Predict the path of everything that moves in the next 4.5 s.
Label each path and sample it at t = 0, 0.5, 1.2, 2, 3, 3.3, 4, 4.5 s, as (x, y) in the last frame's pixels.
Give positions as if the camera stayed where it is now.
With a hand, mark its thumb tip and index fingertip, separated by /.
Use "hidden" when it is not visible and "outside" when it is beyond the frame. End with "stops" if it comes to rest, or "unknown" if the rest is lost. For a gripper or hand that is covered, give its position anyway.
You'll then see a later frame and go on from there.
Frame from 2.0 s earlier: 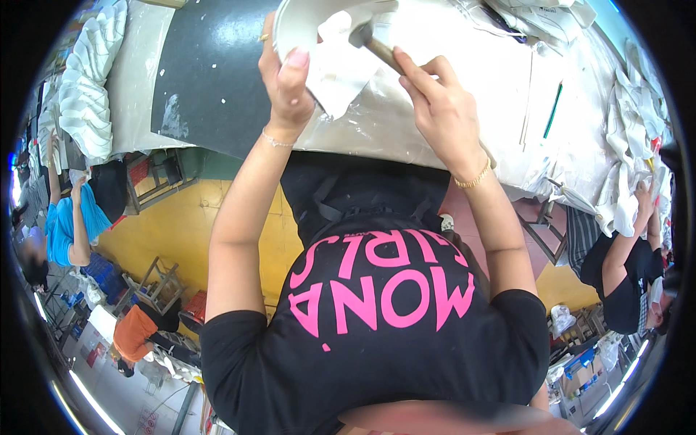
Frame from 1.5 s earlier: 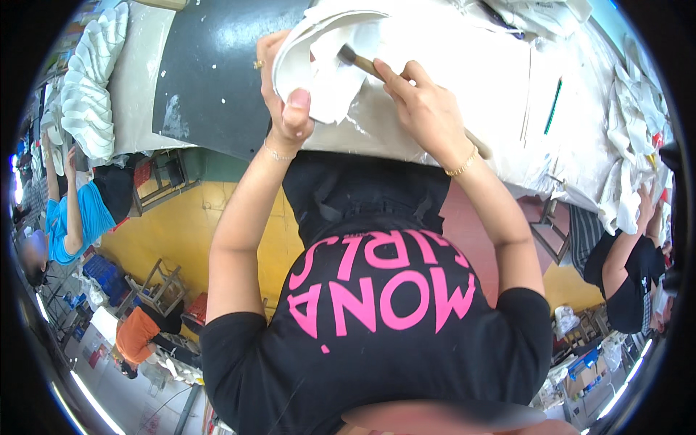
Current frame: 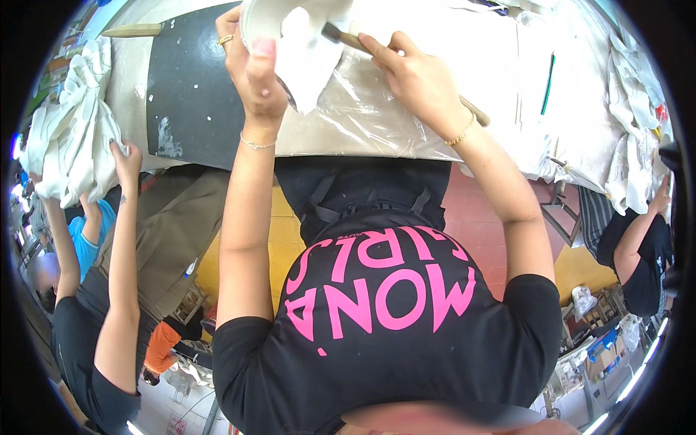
wooden-handled hammer: (397, 63) (376, 68) (409, 59) (492, 98) stops
white shoe upper with navy heel patch: (296, 43) (290, 37) (300, 11) (310, 91) (354, 60) (360, 79) (332, 109) (332, 39)
left hand: (269, 49)/(278, 18) (246, 58)/(266, 23) (337, 46)/(296, 5) (283, 108)/(290, 110) (257, 41)/(298, 16) (261, 61)/(297, 33) (323, 57)/(358, 69) (317, 35)/(370, 51)
right hand: (381, 61)/(362, 35) (360, 65)/(334, 40) (415, 73)/(399, 45) (345, 130)/(337, 98) (440, 106)/(426, 123) (461, 53)/(421, 40) (381, 45)/(362, 48) (410, 27)/(383, 28)

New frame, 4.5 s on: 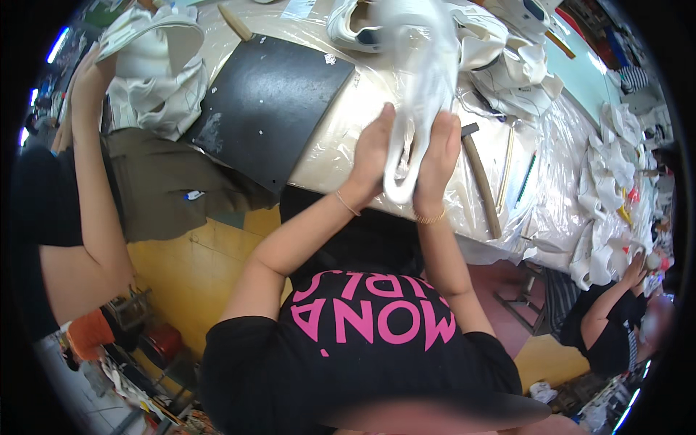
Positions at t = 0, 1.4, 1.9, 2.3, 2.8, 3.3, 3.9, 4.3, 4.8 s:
white shoe upper with navy heel patch: (416, 103) (426, 123) (409, 101) (368, 16) stops
white shoe upper with navy heel patch: (478, 38) (478, 38) (478, 38) (478, 38) (468, 34) (408, 75) (348, 127) (356, 123) (378, 108)
left hand: (385, 102)/(411, 126) (377, 105)/(389, 103) (335, 125)/(367, 130) (316, 140)/(333, 139) (330, 136)/(345, 137) (359, 89)/(388, 86) (298, 97)/(332, 96) (315, 99)/(345, 92) (357, 114)/(370, 90)
right hand: (443, 115)/(423, 113) (466, 142)/(453, 132) (407, 148)/(421, 115) (356, 49)/(351, 26) (468, 50)/(458, 41) (446, 31)/(449, 23) (384, 132)/(362, 103) (399, 142)/(405, 138) (461, 114)/(441, 94)

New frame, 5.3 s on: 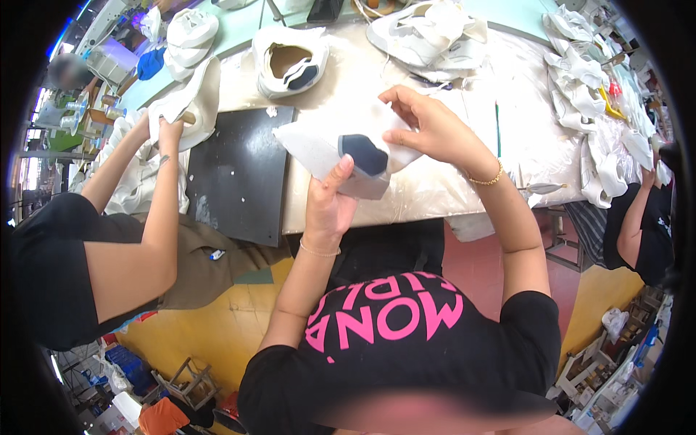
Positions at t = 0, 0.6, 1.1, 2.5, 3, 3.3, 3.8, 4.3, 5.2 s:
white shoe upper with navy heel patch: (348, 144) (349, 133) (338, 121) (341, 145) (341, 150) (354, 172) (361, 172) (362, 171) (358, 166)
left hand: (346, 158)/(345, 134) (352, 141)/(353, 119) (312, 132)/(329, 106) (369, 141)/(364, 120) (389, 193)/(385, 188) (375, 260)/(369, 254) (374, 239)/(370, 230) (369, 219)/(363, 198) (367, 210)/(371, 198)
right hand: (384, 136)/(393, 117) (371, 96)/(384, 96) (334, 87)/(358, 90) (381, 144)/(382, 117) (396, 191)/(385, 169) (388, 219)/(374, 207) (396, 221)/(388, 205) (388, 216)/(384, 197) (393, 205)/(384, 196)

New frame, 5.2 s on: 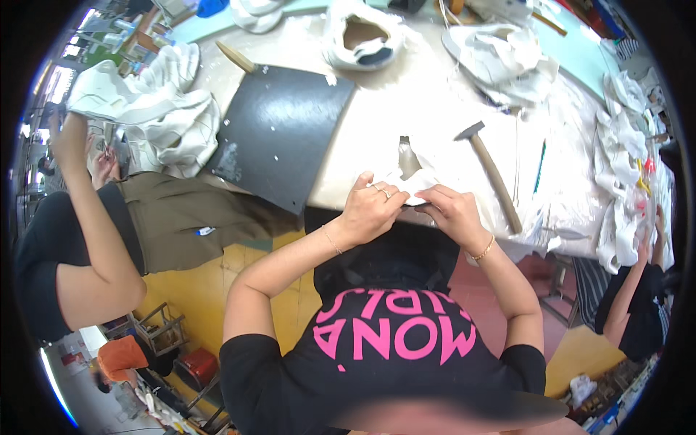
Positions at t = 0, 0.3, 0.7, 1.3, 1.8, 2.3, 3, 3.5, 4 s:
white shoe upper with navy heel patch: (406, 158) (415, 101) (414, 131) (413, 139) (413, 138) (409, 140) (409, 131) (409, 121) (441, 103)
left hand: (399, 205)/(408, 193) (403, 159)/(408, 158) (393, 188)/(402, 178) (388, 200)/(401, 188) (392, 197)/(401, 185) (398, 201)/(403, 181) (416, 192)/(418, 186) (416, 166)/(414, 157) (426, 149)/(412, 143)
right hand: (426, 207)/(421, 195) (433, 162)/(426, 155) (432, 196)/(422, 180) (431, 207)/(419, 187) (428, 202)/(419, 185) (427, 202)/(415, 177) (429, 188)/(424, 167) (414, 183)/(408, 170) (439, 152)/(439, 152)

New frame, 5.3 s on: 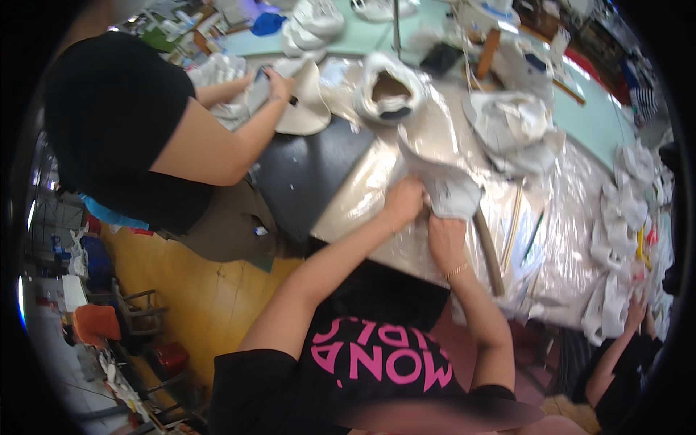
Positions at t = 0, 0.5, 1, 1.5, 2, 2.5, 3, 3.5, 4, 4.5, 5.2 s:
white shoe upper with navy heel patch: (444, 183) (442, 177) (429, 184) (406, 197) (394, 213) (386, 212) (392, 196) (384, 202) (379, 206) (378, 198) (391, 190)
left hand: (421, 194)/(418, 191) (424, 188)/(416, 182) (411, 190)/(403, 184) (401, 197)/(398, 189) (402, 202)/(398, 193) (391, 210)/(390, 194) (388, 206)/(386, 208) (382, 203)/(383, 191) (383, 209)/(382, 193) (386, 206)/(387, 183) (374, 215)/(380, 204)
right hand: (437, 214)/(435, 203) (438, 212)/(438, 207) (423, 222)/(424, 219) (402, 243)/(417, 216) (402, 243)/(417, 208) (400, 231)/(407, 195) (401, 227)/(403, 208) (398, 230)/(399, 210) (392, 219)/(394, 191) (387, 225)/(388, 198) (390, 207)/(386, 193)

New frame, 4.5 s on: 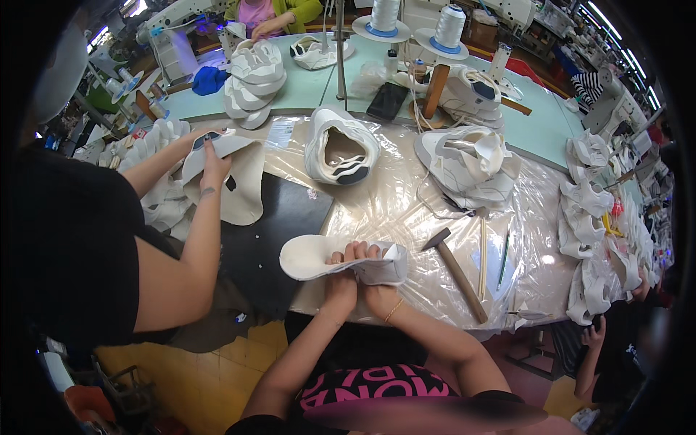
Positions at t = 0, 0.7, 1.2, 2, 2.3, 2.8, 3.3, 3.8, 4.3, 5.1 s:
white shoe upper with navy heel patch: (346, 259) (358, 250) (363, 235) (381, 321) (386, 319) (393, 314) (394, 254) (391, 242) (394, 226) (382, 247)
left hand: (355, 265)/(352, 243) (347, 278)/(351, 266) (347, 267)/(360, 260) (387, 319)/(384, 312) (393, 318)/(388, 313) (397, 317)/(392, 312) (362, 276)/(373, 260) (375, 300)/(387, 291) (369, 271)/(372, 267) (369, 285)/(378, 269)
right hand: (361, 282)/(356, 257) (362, 268)/(354, 255) (361, 273)/(359, 255) (402, 335)/(406, 325) (405, 335)/(405, 325) (403, 339)/(406, 324) (406, 341)/(396, 299) (389, 268)/(386, 265) (398, 247)/(396, 241) (398, 267)/(397, 260)

